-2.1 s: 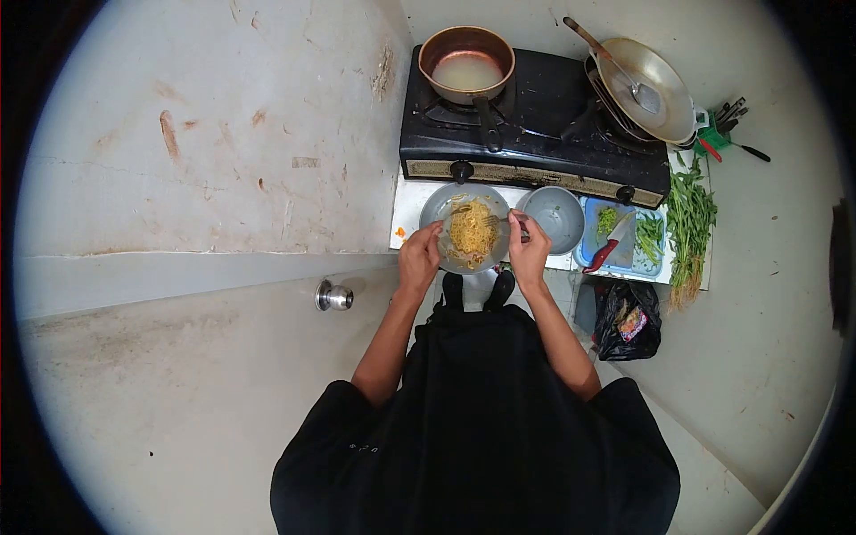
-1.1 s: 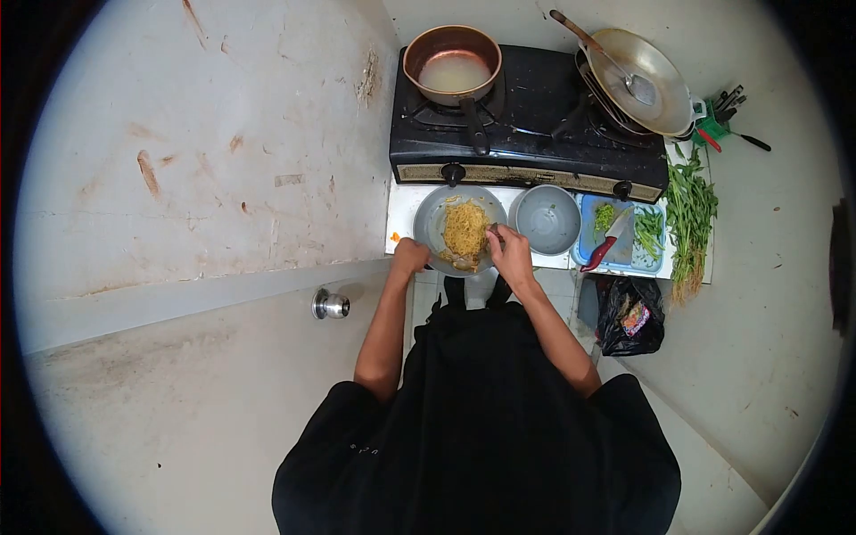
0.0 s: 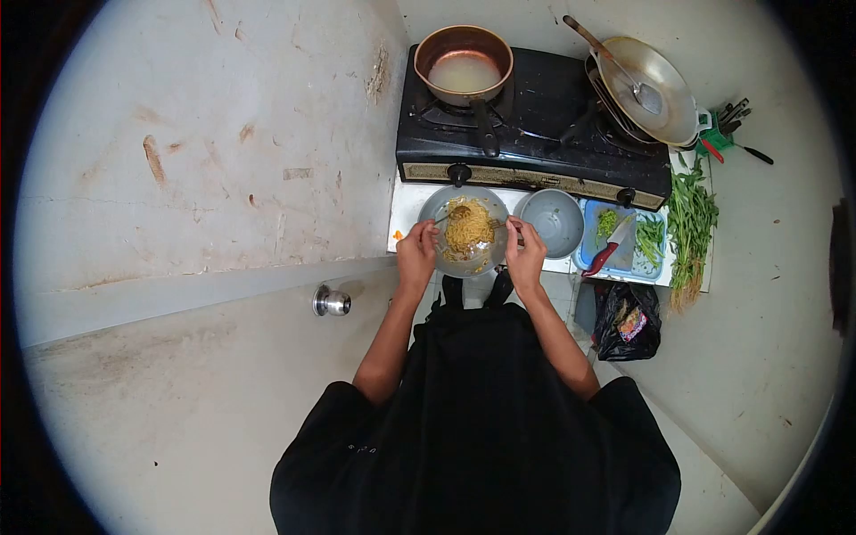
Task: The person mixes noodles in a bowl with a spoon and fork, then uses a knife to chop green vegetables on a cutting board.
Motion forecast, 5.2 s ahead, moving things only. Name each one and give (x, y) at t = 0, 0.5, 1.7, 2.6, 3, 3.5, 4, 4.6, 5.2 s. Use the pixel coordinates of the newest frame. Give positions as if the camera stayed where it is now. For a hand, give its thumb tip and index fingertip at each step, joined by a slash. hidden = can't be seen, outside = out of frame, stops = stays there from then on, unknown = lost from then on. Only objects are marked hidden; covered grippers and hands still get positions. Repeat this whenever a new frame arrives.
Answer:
metal spoon: (445, 218) (423, 227) (438, 227) (449, 235) (443, 234) (421, 251) (443, 242) (438, 212) (443, 233)
left hand: (428, 223)/(431, 219) (412, 227)/(412, 223) (418, 224)/(425, 223) (442, 231)/(446, 229) (437, 232)/(437, 230) (407, 237)/(407, 235) (435, 234)/(441, 235) (425, 208)/(428, 208) (430, 228)/(435, 230)
right hand: (511, 222)/(510, 216) (510, 216)/(511, 212) (524, 210)/(520, 206) (513, 220)/(511, 218) (518, 219)/(516, 214) (510, 218)/(508, 213) (506, 222)/(505, 218) (508, 202)/(506, 197) (504, 212)/(504, 209)

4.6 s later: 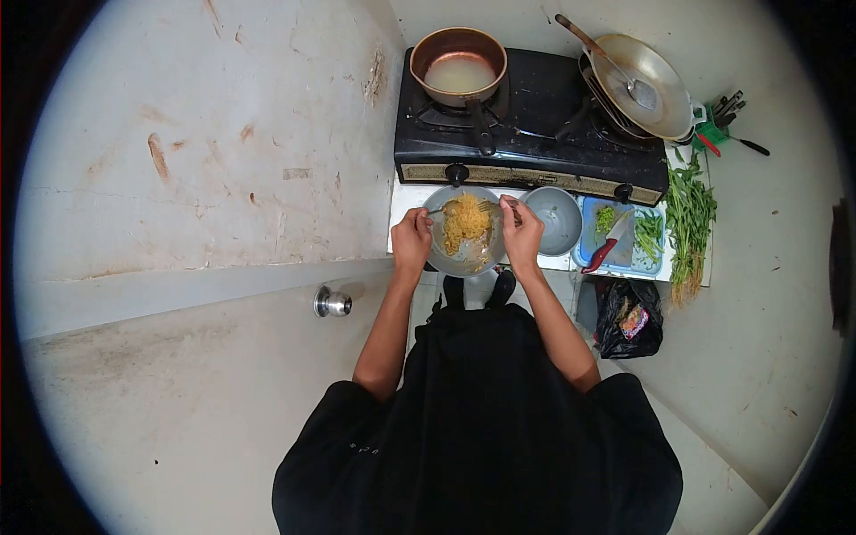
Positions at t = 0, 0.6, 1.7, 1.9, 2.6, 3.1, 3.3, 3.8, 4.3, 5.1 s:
metal spoon: (436, 211) (442, 233) (417, 237) (424, 248) (438, 226) (433, 211) (422, 217) (442, 235) (437, 232) (438, 217)
metal fork: (498, 205) (499, 218) (505, 216) (501, 221) (504, 215) (500, 211) (504, 217) (493, 223) (497, 227) (494, 239)
left hand: (423, 208)/(427, 208) (429, 228)/(434, 229) (403, 225)/(403, 225) (406, 233)/(407, 232) (428, 219)/(434, 221) (422, 207)/(424, 206) (408, 210)/(412, 211) (432, 225)/(440, 227) (424, 224)/(430, 226) (425, 210)/(432, 211)
right hand: (506, 200)/(503, 195) (502, 210)/(502, 207) (512, 211)/(512, 206) (506, 218)/(506, 214) (508, 206)/(507, 203) (510, 203)/(509, 199) (511, 209)/(511, 205) (504, 215)/(501, 213) (504, 220)/(501, 219) (498, 232)/(497, 230)

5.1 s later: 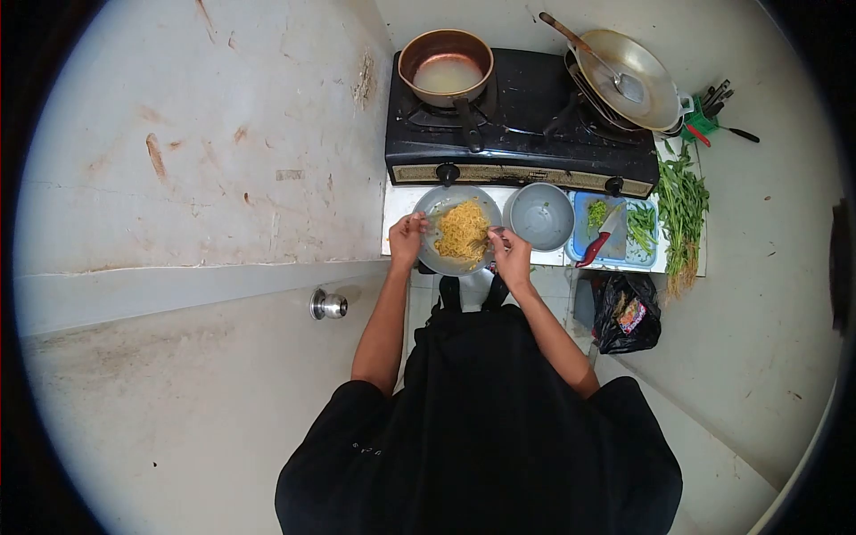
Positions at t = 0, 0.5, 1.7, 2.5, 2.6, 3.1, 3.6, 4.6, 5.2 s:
metal spoon: (431, 217) (437, 234) (425, 251) (431, 237) (427, 229) (411, 233) (433, 239) (435, 232) (445, 261)
metal fork: (487, 237) (482, 231) (493, 223) (493, 217) (489, 215) (495, 217) (491, 221) (496, 212) (478, 207)
left hand: (418, 210)/(424, 211) (428, 230)/(434, 229) (407, 234)/(411, 239) (414, 228)/(424, 229) (408, 224)/(418, 224) (397, 226)/(400, 226) (419, 227)/(427, 230) (419, 223)/(423, 226) (427, 248)/(434, 253)
right hand: (490, 230)/(489, 228) (487, 224)/(485, 223) (500, 222)/(498, 218) (498, 210)/(498, 207) (497, 209)/(496, 206) (502, 209)/(500, 206) (494, 216)/(494, 214) (505, 209)/(503, 204) (486, 205)/(479, 198)

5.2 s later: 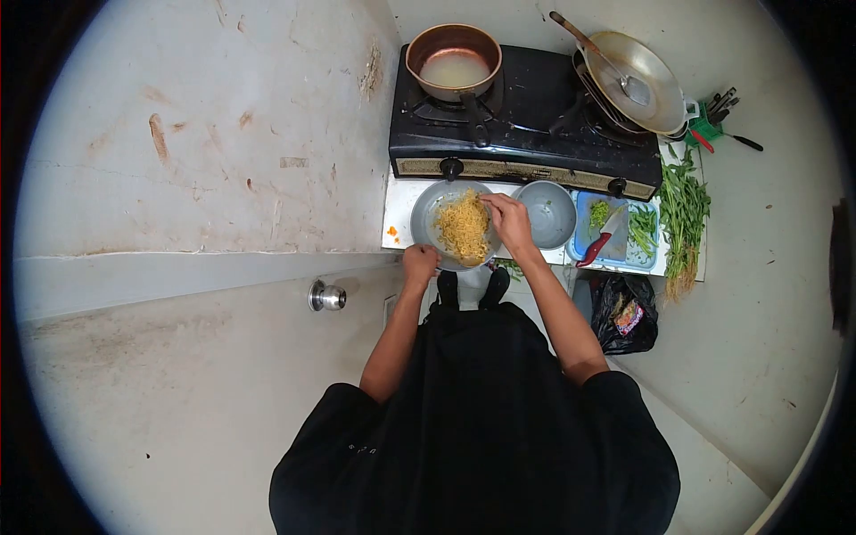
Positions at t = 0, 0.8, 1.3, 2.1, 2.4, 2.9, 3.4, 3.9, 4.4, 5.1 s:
metal spoon: (445, 255) (455, 241) (445, 236) (436, 241) (421, 239) (427, 243) (437, 227) (439, 213) (435, 213) (427, 238)
metal fork: (481, 202) (489, 210) (483, 202) (474, 218) (486, 210) (488, 218) (486, 232) (496, 221) (483, 235) (493, 219)
left hand: (428, 242)/(435, 247) (428, 242)/(437, 241) (417, 241)/(424, 239) (411, 236)/(420, 237) (403, 231)/(409, 235) (408, 229)/(411, 234) (425, 219)/(431, 221) (424, 217)/(427, 212) (417, 208)/(423, 208) (416, 231)/(424, 234)
right hand: (490, 201)/(483, 193) (496, 199)/(494, 196) (495, 198)/(492, 193) (482, 208)/(479, 208) (496, 205)/(493, 203) (494, 215)/(492, 210) (491, 227)/(488, 226) (505, 220)/(503, 215) (489, 231)/(488, 229) (504, 216)/(499, 213)

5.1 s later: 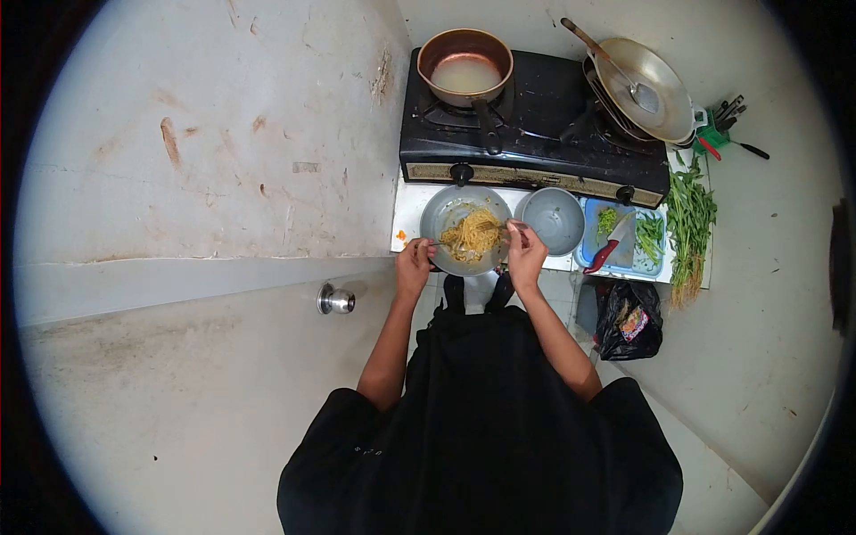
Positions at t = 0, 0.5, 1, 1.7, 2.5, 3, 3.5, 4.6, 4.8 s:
metal spoon: (436, 243) (424, 231) (446, 233) (448, 213) (438, 226) (433, 218) (432, 240) (438, 219) (444, 216)
left hand: (426, 236)/(433, 239) (416, 204)/(413, 212) (439, 216)/(442, 221) (437, 199)/(438, 203) (420, 214)/(428, 220) (413, 206)/(422, 211) (415, 218)/(416, 222) (423, 207)/(430, 212) (426, 204)/(431, 208)
right hand: (513, 223)/(509, 220) (510, 225)/(506, 218) (502, 228)/(498, 223) (515, 218)/(514, 215) (516, 215)/(512, 213) (524, 210)/(521, 206) (516, 213)/(514, 209) (506, 210)/(502, 207) (499, 211)/(498, 209)

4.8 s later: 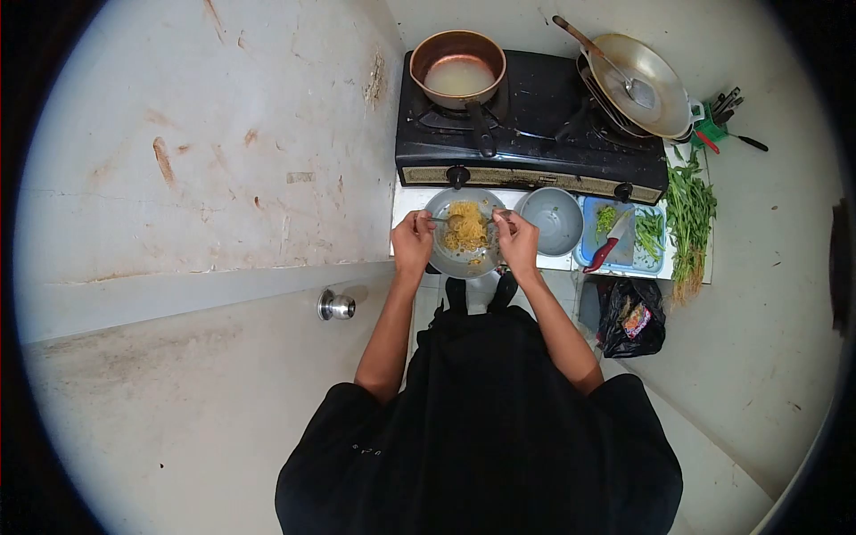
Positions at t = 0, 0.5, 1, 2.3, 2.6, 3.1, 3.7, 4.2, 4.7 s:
metal spoon: (441, 219) (444, 214) (439, 210) (430, 243) (432, 244) (439, 250) stops
metal fork: (492, 218) (504, 211) (490, 208) (501, 242) (492, 242) (493, 248) stops
pile of yellow noodles: (465, 226) (466, 229) (466, 228) (468, 245) stops
left hand: (423, 209)/(428, 212) (432, 213)/(436, 212) (425, 204)/(431, 202) (409, 250)/(415, 245) (424, 256)/(427, 245) (439, 280)/(441, 265) (441, 285)/(444, 268) (434, 283)/(436, 266) (425, 261)/(423, 253)
right hand: (496, 213)/(495, 211) (513, 212)/(511, 207) (498, 207)/(494, 199) (506, 242)/(506, 236) (500, 262)/(491, 249) (500, 275)/(491, 261) (498, 280)/(490, 264) (500, 281)/(490, 263) (509, 280)/(497, 263)

